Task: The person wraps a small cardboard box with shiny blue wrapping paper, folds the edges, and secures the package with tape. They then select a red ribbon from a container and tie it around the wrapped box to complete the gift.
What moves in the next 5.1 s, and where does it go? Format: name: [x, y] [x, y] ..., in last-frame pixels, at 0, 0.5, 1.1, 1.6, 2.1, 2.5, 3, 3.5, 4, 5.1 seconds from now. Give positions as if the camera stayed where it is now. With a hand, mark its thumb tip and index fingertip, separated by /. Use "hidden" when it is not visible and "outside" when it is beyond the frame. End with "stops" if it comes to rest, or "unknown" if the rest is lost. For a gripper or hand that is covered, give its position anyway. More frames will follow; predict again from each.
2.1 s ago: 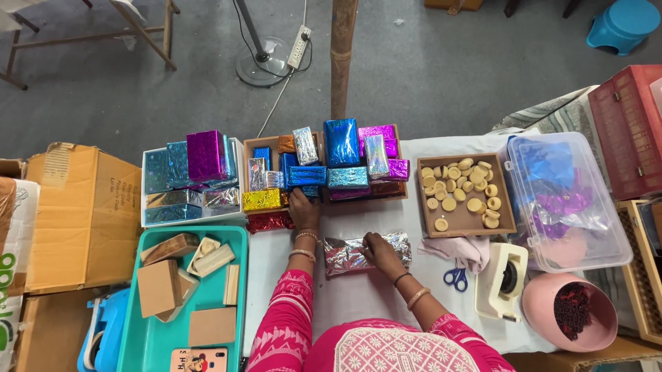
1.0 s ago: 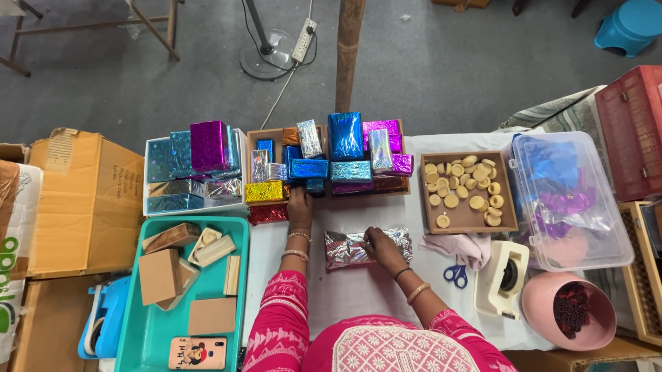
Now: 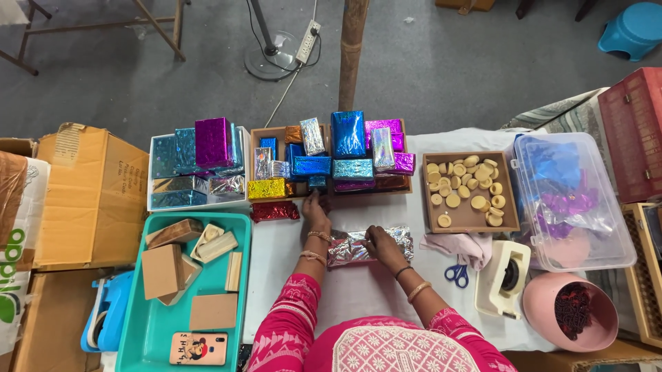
left hand: [315, 189]/[316, 191] [288, 174]/[286, 175] [291, 166]/[291, 169] [286, 170]/[284, 167] [285, 171]/[288, 167] [282, 177]/[283, 173] [280, 179]/[283, 177] [306, 174]/[302, 164] [328, 179]/[322, 155] [309, 175]/[327, 162]

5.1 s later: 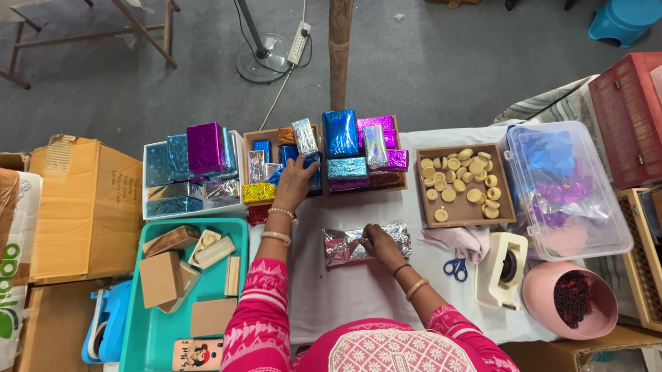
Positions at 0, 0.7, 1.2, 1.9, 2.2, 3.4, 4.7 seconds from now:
small blue foil-wrapped box: [293, 174] [303, 203] [297, 205] stops
left hand: [302, 179]/[319, 164] [317, 198]/[298, 195] [308, 202]/[290, 199] [305, 211]/[283, 202] [305, 208]/[295, 199] [306, 205]/[293, 199] [294, 203]/[290, 200]

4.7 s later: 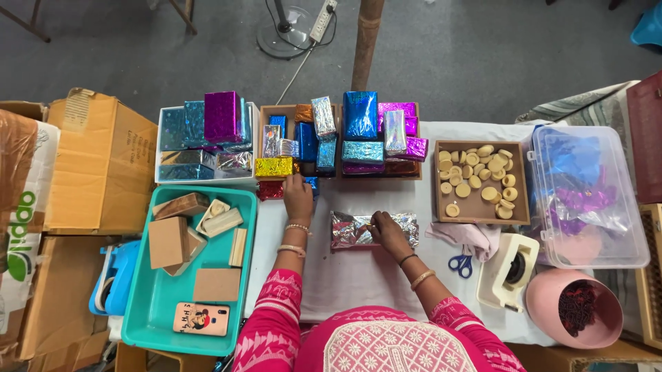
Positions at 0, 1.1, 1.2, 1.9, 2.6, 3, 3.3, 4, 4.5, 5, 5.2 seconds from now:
left hand: [306, 183]/[301, 179] [351, 242]/[359, 230] [349, 242]/[358, 230] [361, 238]/[372, 223] [361, 233]/[368, 221] [361, 240]/[369, 220] [367, 238]/[368, 213] [366, 242]/[355, 221] [370, 243]/[359, 214] [381, 226]/[372, 206] [383, 225]/[376, 208]
right hand: [367, 227]/[374, 222] [394, 221]/[395, 217] [399, 223]/[400, 218] [408, 236]/[412, 223] [442, 235]/[460, 221] [409, 250]/[418, 231] [401, 237]/[415, 219] [382, 236]/[390, 229] [385, 228]/[389, 214] [390, 234]/[394, 216] [392, 233]/[398, 217]

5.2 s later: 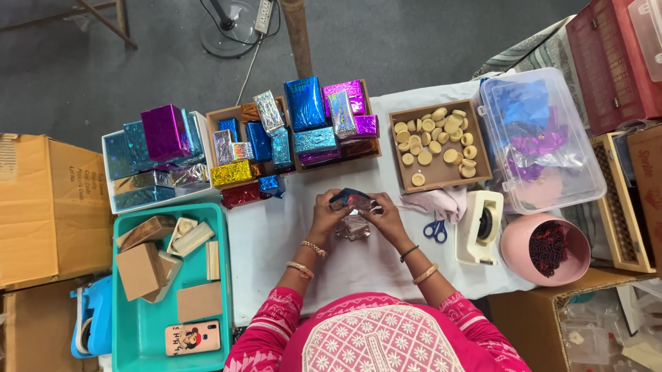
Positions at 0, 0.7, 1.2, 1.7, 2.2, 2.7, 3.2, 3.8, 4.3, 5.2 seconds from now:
left hand: [352, 207]/[342, 192] [355, 207]/[349, 200] [357, 204]/[347, 201] [354, 199]/[345, 200] [345, 216]/[333, 209] [347, 214]/[344, 211] [351, 222]/[353, 208] stops
right hand: [360, 213]/[363, 196] [364, 213]/[380, 198] [364, 206]/[370, 201] [358, 211]/[360, 204] [357, 212]/[351, 204] [357, 211]/[353, 201] [360, 207]/[359, 195] [357, 196]/[353, 191] [355, 201]/[354, 196] [357, 208]/[356, 193]

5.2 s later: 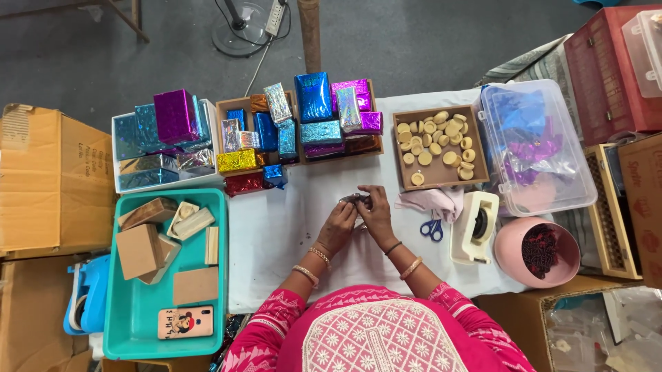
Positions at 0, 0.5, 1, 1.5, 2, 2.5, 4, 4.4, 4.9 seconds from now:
left hand: [351, 218]/[356, 206] [348, 200]/[346, 187] [348, 198]/[349, 193] [345, 201]/[346, 198] [350, 202]/[349, 198] [349, 208]/[349, 205] [343, 215]/[350, 199] stops
right hand: [359, 202]/[359, 187] [357, 198]/[359, 191] [359, 198]/[358, 190] [363, 203]/[357, 199] [359, 204]/[359, 191] [361, 206]/[360, 204] [440, 244]/[441, 232] [482, 247]/[481, 245] [477, 244]/[479, 246]

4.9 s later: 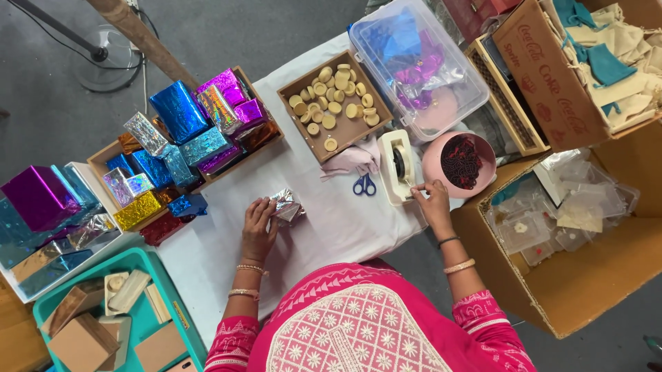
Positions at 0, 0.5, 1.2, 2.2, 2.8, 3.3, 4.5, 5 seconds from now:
right hand: [412, 190]/[416, 190] [415, 196]/[418, 194] [415, 207]/[416, 209] [275, 208]/[281, 204] [299, 209]/[302, 193] [319, 225]/[325, 209] [295, 205]/[288, 195] [288, 208]/[290, 202]

